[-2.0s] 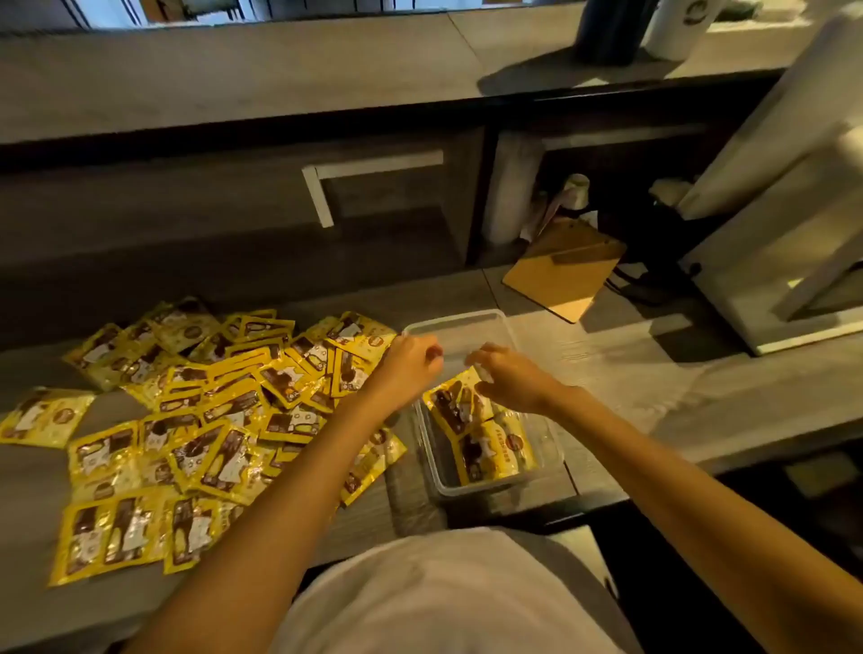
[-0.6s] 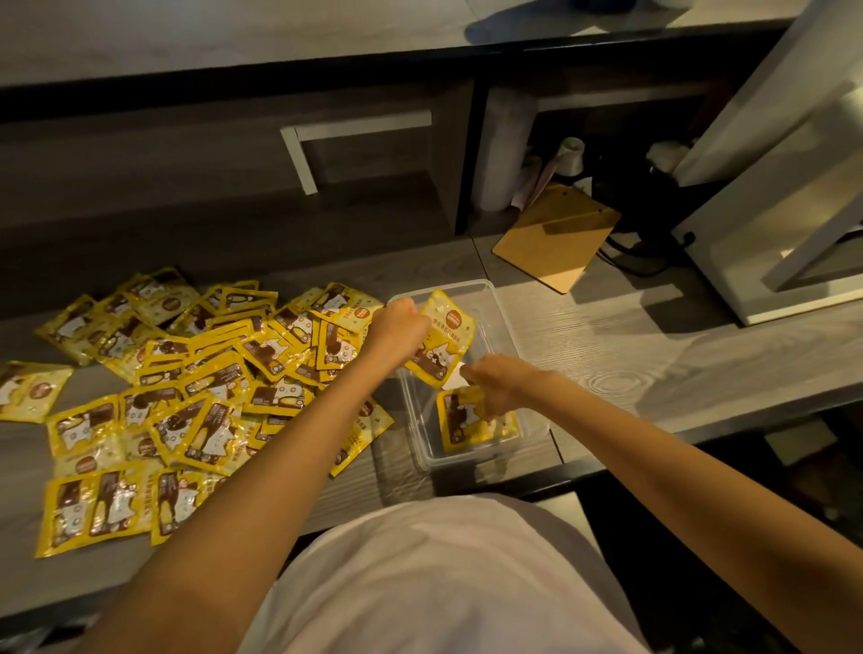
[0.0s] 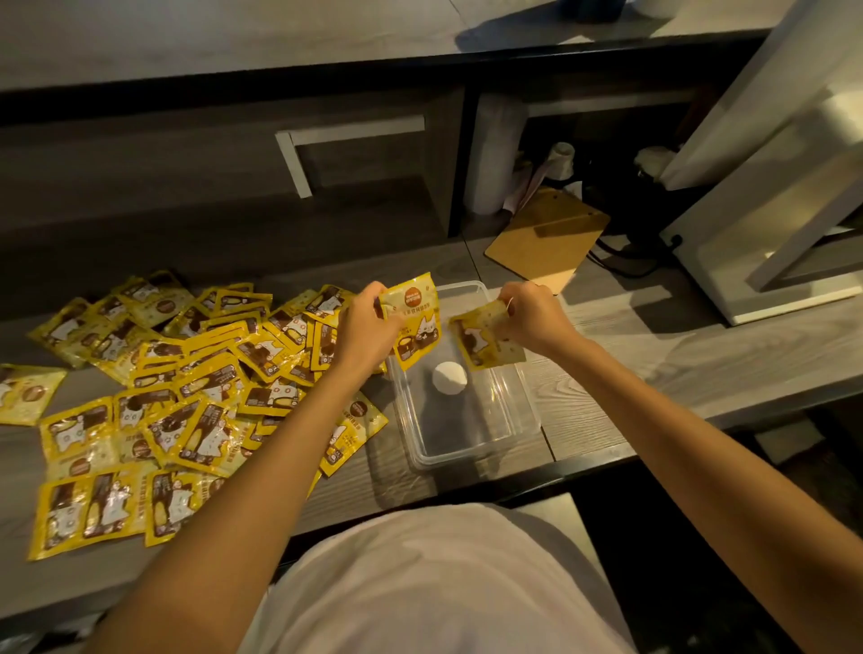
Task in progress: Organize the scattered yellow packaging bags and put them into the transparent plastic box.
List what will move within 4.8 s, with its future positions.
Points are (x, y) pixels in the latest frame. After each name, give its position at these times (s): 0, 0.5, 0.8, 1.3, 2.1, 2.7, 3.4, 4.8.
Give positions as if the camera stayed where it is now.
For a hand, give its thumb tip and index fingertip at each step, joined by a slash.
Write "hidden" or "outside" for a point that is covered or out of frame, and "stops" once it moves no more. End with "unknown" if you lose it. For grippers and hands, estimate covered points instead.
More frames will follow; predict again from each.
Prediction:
yellow snack packet: (413, 320) (463, 407) (477, 428) (472, 438) (458, 440) (451, 446) stops
yellow snack packet: (487, 336) (481, 371) (496, 406) (482, 423) (479, 428) (493, 434) stops
yellow snack packet: hidden hidden hidden hidden hidden (262, 352) (274, 343) (359, 273)
yellow snack packet: (325, 345) (325, 345) (325, 345) (325, 345) (325, 345) (325, 345) (326, 339) (431, 253)
left hand: (399, 314)/(400, 309) (436, 404)/(451, 398) (455, 422)/(466, 427) (469, 454)/(429, 452) (449, 465)/(423, 442) (299, 399)/(276, 370) (281, 360)/(254, 322) (339, 258)/(351, 249)
right hand: (498, 323)/(501, 313) (483, 352)/(469, 351) (490, 390)/(469, 387) (486, 413)/(485, 416) (492, 459)/(460, 414) (347, 371)/(335, 336) (337, 355)/(327, 316) (427, 224)/(432, 230)

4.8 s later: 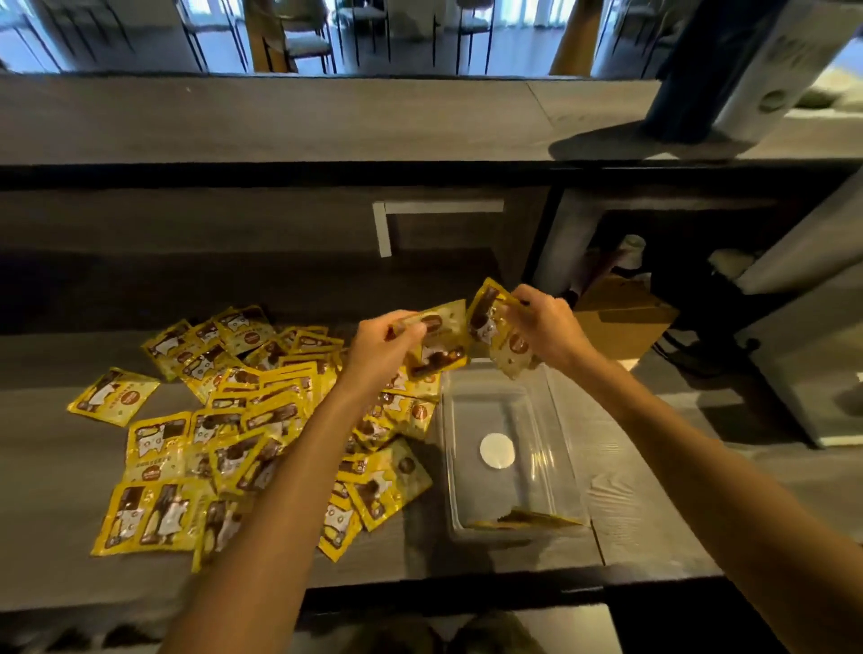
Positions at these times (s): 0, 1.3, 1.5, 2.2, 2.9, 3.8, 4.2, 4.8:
yellow snack packet: (436, 338) (499, 493) (503, 493) (491, 485) hidden hidden hidden hidden
yellow snack packet: (502, 328) (538, 462) (532, 479) (547, 492) hidden hidden hidden hidden
yellow snack packet: hidden hidden hidden hidden (336, 445) (323, 434) (339, 386) (484, 398)
yellow snack packet: (388, 483) (388, 483) (388, 483) (388, 483) (376, 485) (379, 471) (416, 409) (529, 404)
left hand: (419, 323)/(430, 316) (504, 490)/(488, 503) (501, 523)/(495, 511) (432, 463)/(448, 448) (326, 447)/(312, 439) (286, 429)/(297, 434) (311, 401)/(315, 409) (486, 396)/(468, 348)
right hand: (503, 302)/(505, 307) (530, 476)/(527, 471) (545, 532)/(533, 500) (480, 458)/(478, 445) (371, 486)/(392, 449) (383, 446)/(372, 411) (384, 409)/(407, 389) (520, 387)/(516, 378)

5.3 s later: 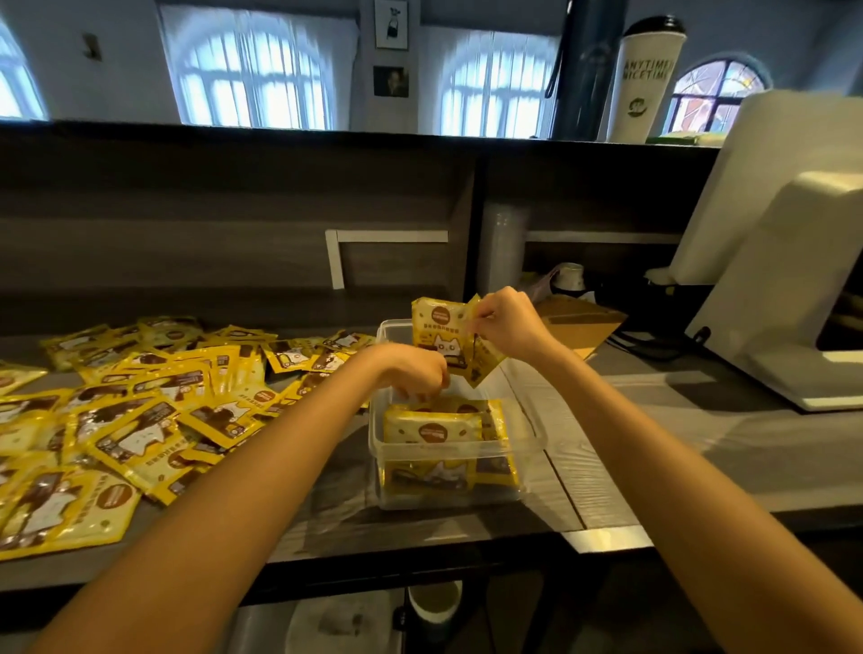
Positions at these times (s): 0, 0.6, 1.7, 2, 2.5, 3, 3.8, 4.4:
yellow snack packet: (438, 406) (421, 400) hidden hidden hidden hidden hidden hidden
yellow snack packet: (441, 334) (442, 328) (435, 393) (438, 402) (437, 401) (440, 404) hidden hidden
yellow snack packet: (483, 348) (481, 350) (471, 381) (469, 383) (476, 398) (488, 403) hidden hidden
yellow snack packet: hidden hidden hidden hidden hidden hidden (221, 435) (250, 421)
yellow snack packet: hidden hidden hidden hidden hidden hidden (253, 446) (293, 422)
left hand: (432, 392)/(443, 386) (457, 375)/(458, 380) (436, 393)/(433, 383) (432, 398)/(426, 403) (447, 436)/(451, 422) (439, 414)/(450, 402) (208, 444)/(206, 411) (257, 424)/(237, 392)
right hand: (468, 318)/(469, 324) (472, 321)/(467, 326) (468, 390)/(453, 399) (479, 378)/(446, 350) (471, 387)/(467, 423) (470, 366)/(461, 396) (267, 454)/(277, 438) (293, 426)/(325, 400)

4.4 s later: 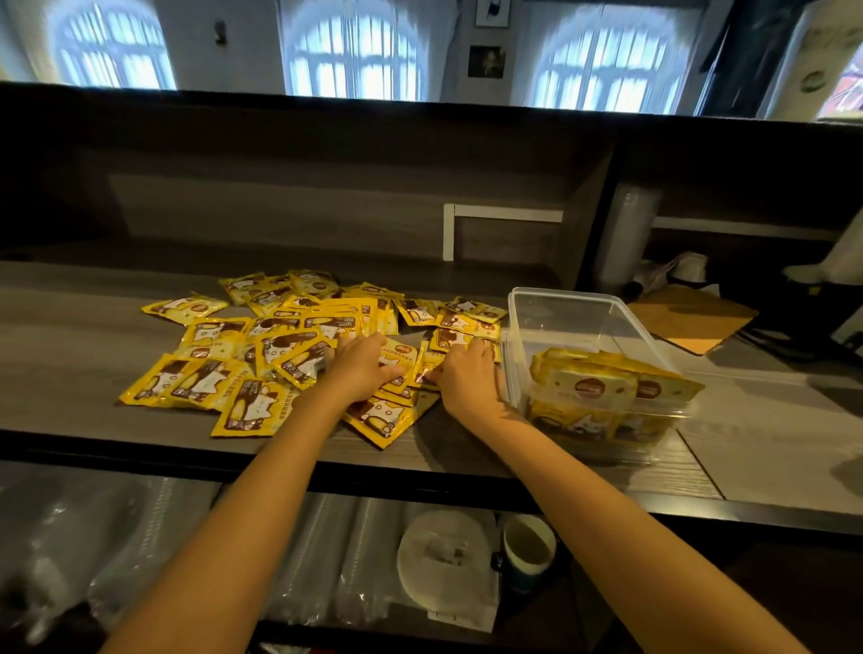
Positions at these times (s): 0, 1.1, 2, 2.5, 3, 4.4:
yellow snack packet: (392, 361) (417, 218) (572, 347) (580, 358) hidden hidden
yellow snack packet: (431, 367) (486, 236) (630, 348) (638, 364) hidden hidden
yellow snack packet: hidden (391, 367) (391, 367) (391, 367) (391, 367) (395, 335)
yellow snack packet: (387, 415) (387, 415) (387, 415) (387, 415) (387, 415) (417, 388)
left hand: (401, 364)/(382, 336) (403, 202)/(393, 185) (569, 339)/(590, 346) (575, 331)/(558, 370) (495, 259)/(500, 252) (377, 350)/(383, 344)
right hand: (434, 369)/(458, 352) (492, 196)/(507, 198) (638, 337)/(614, 324) (630, 342)/(618, 368) (559, 266)/(534, 253) (405, 392)/(437, 340)

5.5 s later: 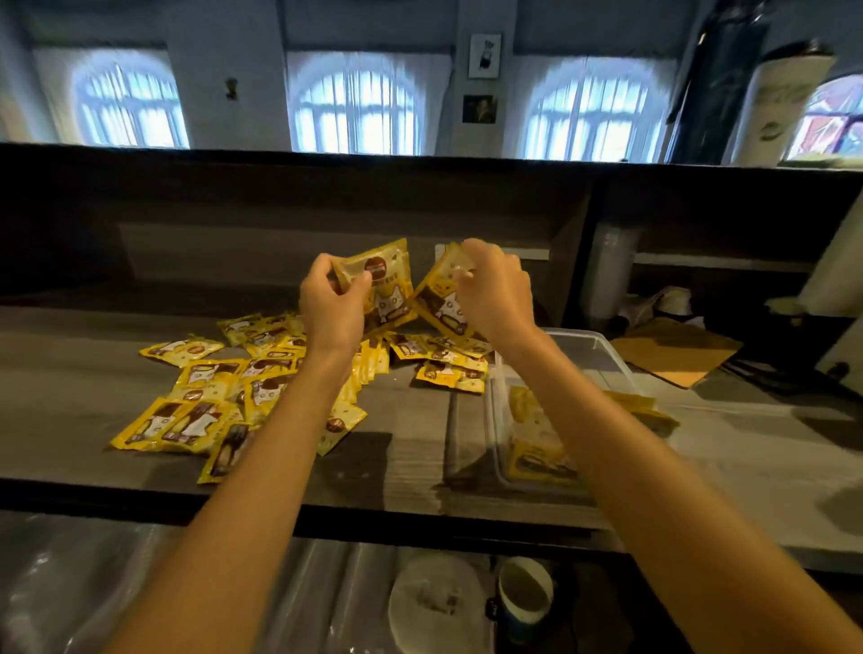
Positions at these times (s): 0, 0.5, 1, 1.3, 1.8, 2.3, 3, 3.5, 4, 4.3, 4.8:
yellow snack packet: (379, 286) (544, 329) (552, 381) (550, 373) (551, 385) hidden hidden hidden hidden hidden hidden
yellow snack packet: (445, 295) (607, 348) (607, 380) (619, 380) (618, 392) hidden hidden hidden hidden hidden hidden
yellow snack packet: (229, 453) (229, 453) (229, 453) (229, 453) (229, 453) (229, 453) (292, 441) (335, 414) (387, 423) (399, 421) (380, 357)
yellow snack packet: (337, 422) (337, 422) (337, 422) (337, 422) (337, 422) (337, 422) (322, 415) (385, 413) (418, 379) (423, 365) (421, 330)
left hand: (364, 268)/(361, 270) (527, 312)/(530, 291) (543, 368)/(557, 369) (541, 357)/(556, 361) (522, 362)/(552, 375) (406, 307)/(432, 303) (290, 437)/(284, 391) (345, 420)/(333, 399) (403, 429)/(383, 407) (384, 408)/(398, 392) (371, 324)/(367, 323)
right hand: (468, 269)/(457, 258) (603, 325)/(590, 319) (591, 365)/(577, 383) (596, 365)/(576, 377) (595, 360)/(580, 385) (473, 303)/(448, 305) (341, 419)/(359, 439) (378, 419)/(425, 380) (431, 383)/(434, 345) (440, 373)/(433, 343) (440, 318)/(435, 315)

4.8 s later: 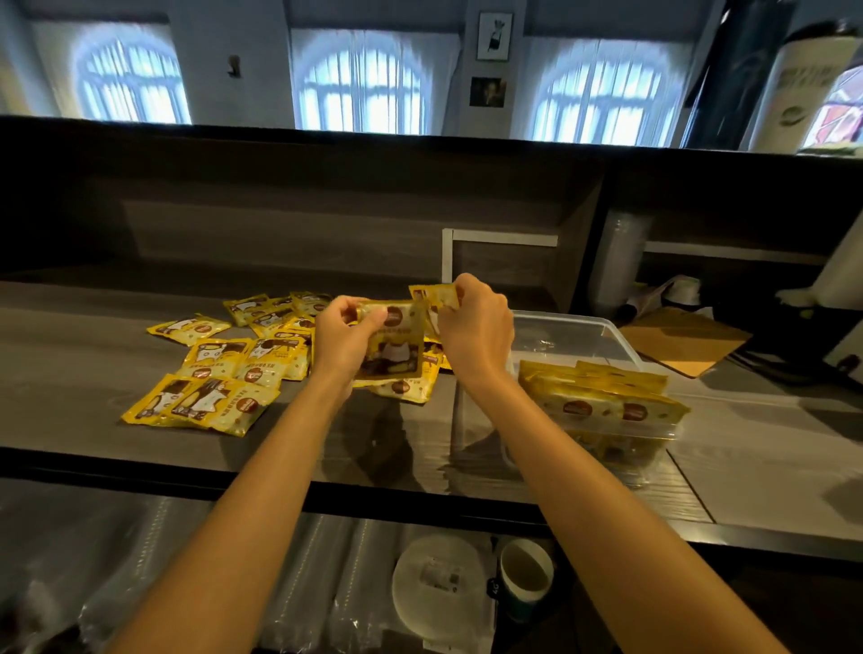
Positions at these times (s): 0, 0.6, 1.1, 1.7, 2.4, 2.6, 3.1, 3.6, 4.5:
yellow snack packet: (388, 338) (541, 296) (558, 358) (558, 371) hidden hidden hidden hidden hidden
yellow snack packet: (434, 310) (618, 287) (635, 358) (645, 377) hidden hidden hidden hidden hidden
yellow snack packet: (351, 355) (351, 355) (351, 355) (351, 355) (351, 355) (351, 355) (352, 380) (352, 406) (445, 275)
yellow snack packet: (409, 383) (409, 383) (409, 383) (409, 383) (409, 383) (409, 383) (410, 384) (422, 412) (512, 262)
left hand: (380, 305)/(377, 304) (527, 271)/(520, 270) (546, 347)/(561, 343) (550, 350)/(547, 381) (392, 290)/(411, 288) (341, 357)/(349, 337) (336, 396)/(352, 393) (378, 406)/(377, 368) (432, 246)/(434, 228)
right hand: (450, 300)/(445, 297) (613, 263)/(610, 251) (595, 345)/(583, 343) (602, 355)/(586, 371) (480, 283)/(464, 279) (400, 362)/(386, 343) (412, 393)/(419, 381) (412, 402)/(417, 376) (531, 227)/(520, 236)

